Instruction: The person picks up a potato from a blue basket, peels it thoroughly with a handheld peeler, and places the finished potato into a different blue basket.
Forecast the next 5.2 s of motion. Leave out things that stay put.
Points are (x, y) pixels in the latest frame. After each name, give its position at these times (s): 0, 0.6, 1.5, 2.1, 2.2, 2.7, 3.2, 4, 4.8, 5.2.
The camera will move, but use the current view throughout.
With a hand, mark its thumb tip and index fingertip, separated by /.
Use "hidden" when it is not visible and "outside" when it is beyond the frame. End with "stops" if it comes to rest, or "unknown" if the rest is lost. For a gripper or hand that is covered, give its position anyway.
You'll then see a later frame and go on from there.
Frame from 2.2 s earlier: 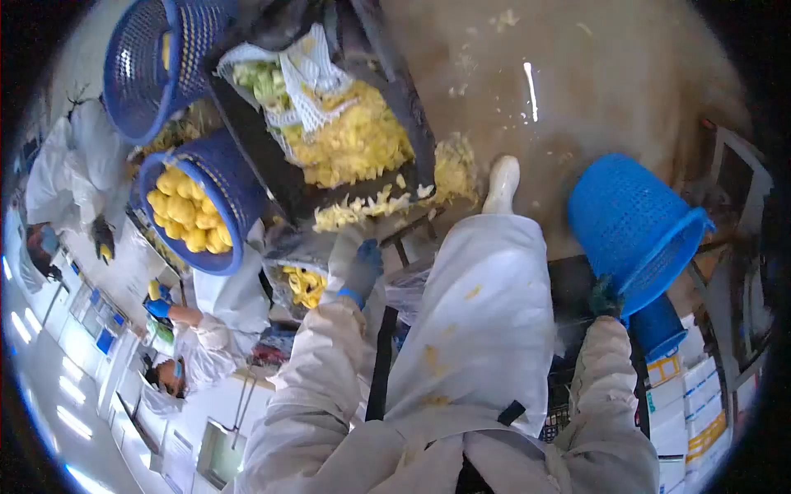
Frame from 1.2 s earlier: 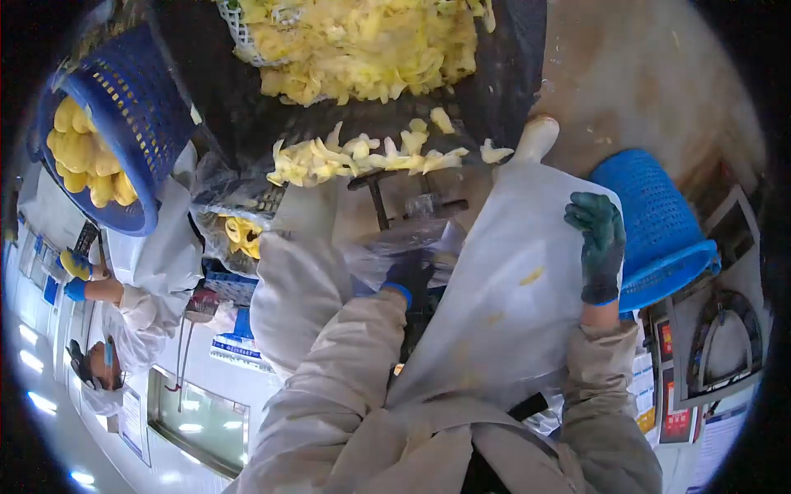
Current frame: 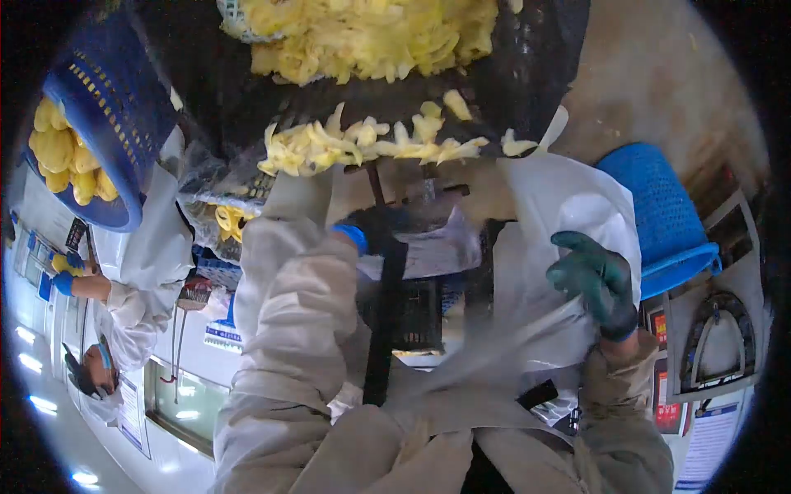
metal handheld peeler: hidden hidden hidden hidden hidden hidden hidden (333, 471) (541, 174) (504, 173)
left hand: (405, 245)/(408, 223) (459, 206)/(459, 194) (459, 297)/(482, 276) (403, 228)/(409, 212) (403, 234)/(404, 214) (283, 231)/(255, 176) (271, 281)/(236, 203) (333, 378)/(356, 331) (97, 153)/(80, 144) (89, 212)/(72, 209)
right hand: (574, 280)/(560, 273) (612, 204)/(607, 177) (550, 348)/(573, 340) (548, 340)/(553, 327) (562, 373)/(571, 355) unknown

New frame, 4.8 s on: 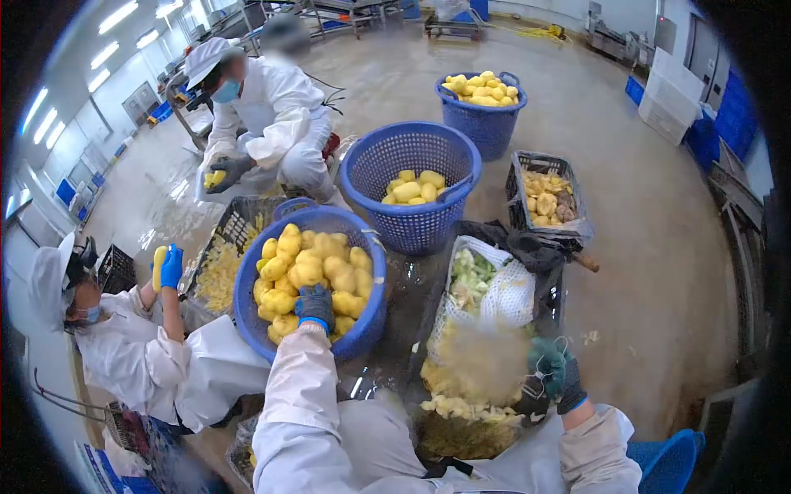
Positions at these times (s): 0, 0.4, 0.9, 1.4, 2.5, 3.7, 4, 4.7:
metal handheld peeler: (546, 368) (540, 370) (523, 441) (544, 412) (548, 409) (545, 405) (530, 429) (549, 411)
oval yellow potato: hidden (307, 298) (492, 434) (493, 445) (493, 456) (501, 459) (507, 460) (505, 453)
left hand: (328, 311)/(326, 293) (329, 322)/(316, 304) (467, 416)/(501, 412) (487, 440)/(502, 427) (486, 448)/(500, 429) (498, 446)/(516, 437) (502, 454)/(517, 439) (506, 452)/(510, 434)
right hand: (548, 346)/(538, 343) (550, 343)/(540, 344) (534, 428)/(521, 408) (544, 407)/(538, 405) (552, 395)/(542, 388) (556, 387)/(542, 386) (560, 402)/(543, 405) (561, 394)/(544, 393)

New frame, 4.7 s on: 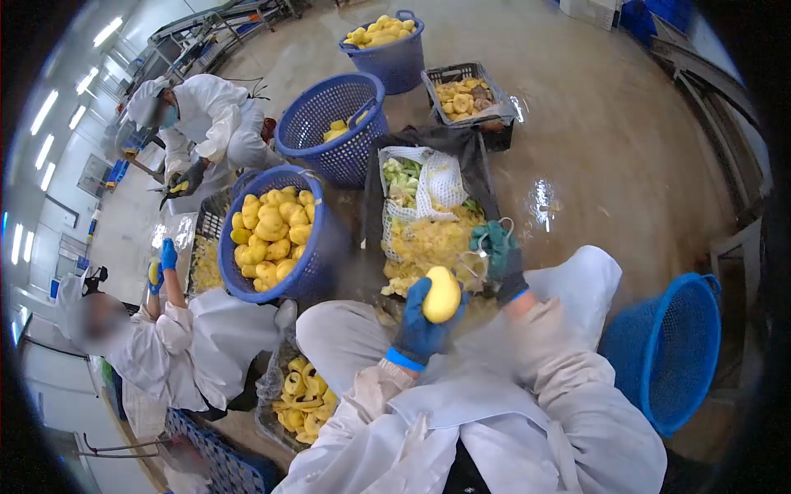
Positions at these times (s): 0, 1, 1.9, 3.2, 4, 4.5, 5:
metal handheld peeler: (484, 252) (481, 250) (475, 258) (490, 257) (484, 252) (478, 256) (464, 277)
left hand: (436, 289)/(441, 276) (420, 281)/(444, 275) (455, 300)/(441, 273) (464, 322)/(435, 266) (427, 286)/(454, 280) (444, 296)/(456, 280) (434, 289)/(452, 280)
right hand: (487, 231)/(472, 236) (481, 230)/(469, 231) (480, 242)/(466, 244) (493, 229)/(474, 236) (494, 232)/(481, 237) (491, 229)/(478, 236) (471, 250)/(462, 248)

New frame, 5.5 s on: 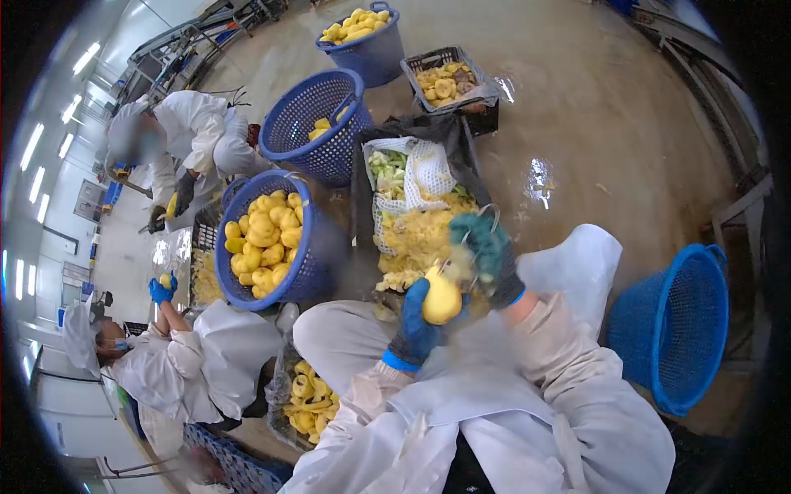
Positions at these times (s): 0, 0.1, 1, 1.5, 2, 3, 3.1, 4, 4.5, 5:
metal handheld peeler: (470, 249) (469, 249) (478, 247) (480, 241) (479, 240) (471, 259) (469, 266) (454, 271) (458, 278) (460, 265)
left hand: (422, 286)/(447, 271) (425, 288)/(447, 273) (420, 292)/(435, 274) (430, 300)/(440, 275) (449, 301)/(439, 274) (453, 309)/(447, 278) (459, 318)/(456, 285) (467, 320)/(449, 281) (461, 315)/(464, 300) (466, 318)/(462, 290)
right hand: (473, 228)/(464, 223) (476, 223)/(468, 218) (477, 233)/(467, 228) (478, 225)/(464, 226) (485, 218)/(468, 224) (490, 233)/(478, 234) (481, 237)/(470, 241) (467, 237)/(462, 237) (480, 235)/(462, 236) (467, 242)/(460, 237)

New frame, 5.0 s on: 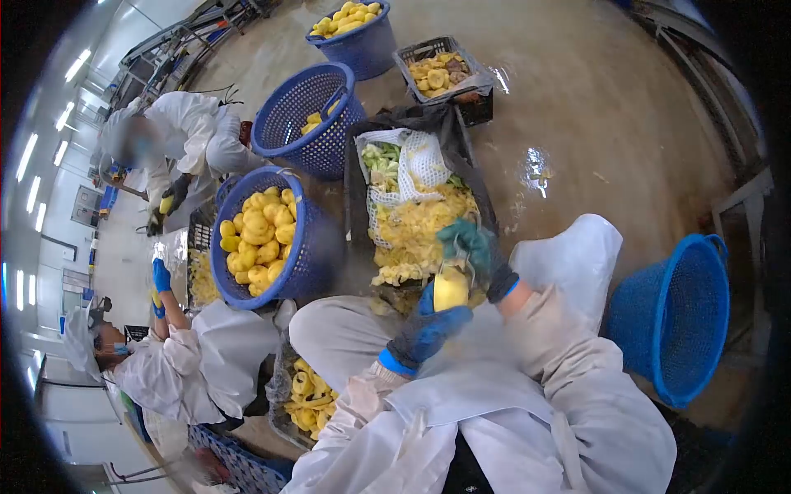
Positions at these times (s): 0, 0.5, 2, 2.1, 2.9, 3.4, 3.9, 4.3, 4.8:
metal handheld peeler: (455, 257) (456, 258) (447, 270) (469, 243) (452, 252) (434, 263) (468, 231) (461, 241) (448, 235)
oval yellow potato: (450, 290) (445, 290) (435, 296) (431, 296) (428, 303) (419, 312) (334, 196) hidden hidden
left hand: (463, 312)/(458, 283) (460, 314)/(445, 277) (435, 303)/(445, 281) (428, 300)/(441, 280) (399, 293)/(443, 284) (392, 303)/(432, 297) (317, 202)/(331, 194) (277, 214)/(272, 206) (281, 227)/(274, 227)
right hand: (461, 233)/(454, 229) (467, 224)/(462, 227) (461, 222)/(446, 236) (479, 211)/(462, 221) (465, 216)/(445, 224) (456, 224)/(437, 223) (479, 200)/(466, 207) (464, 207)/(456, 218) (451, 205)/(442, 215)

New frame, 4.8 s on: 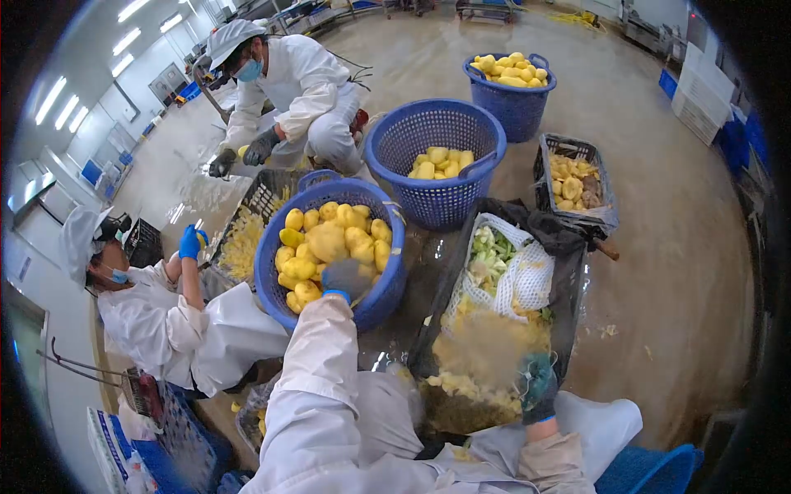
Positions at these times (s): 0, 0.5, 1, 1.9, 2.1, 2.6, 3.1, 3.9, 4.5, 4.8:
metal handheld peeler: (525, 380) (525, 385) (534, 393) (561, 396) (511, 426) (511, 438) (555, 395) (558, 404) (544, 403) (530, 411)
long yellow potato: (356, 268) (386, 328) (495, 441) (483, 445) (487, 443) (483, 451) (489, 446) (484, 444) (492, 443) (493, 443)
left hand: (365, 273)/(355, 265) (360, 315)/(400, 307) (483, 423)/(510, 418) (472, 430)/(500, 426) (476, 425)/(500, 420) (483, 446)/(497, 428) (486, 441)/(500, 419) (474, 431)/(493, 419) (478, 434)/(501, 430) (488, 433)/(502, 428)
right hand: (545, 355)/(531, 358) (538, 370)/(529, 364) (545, 376)/(540, 370) (554, 388)/(549, 378) (533, 405)/(527, 398) (528, 420)/(513, 411) (550, 387)/(542, 379) (574, 380)/(562, 374) (549, 396)/(543, 386) (544, 403)/(535, 396)

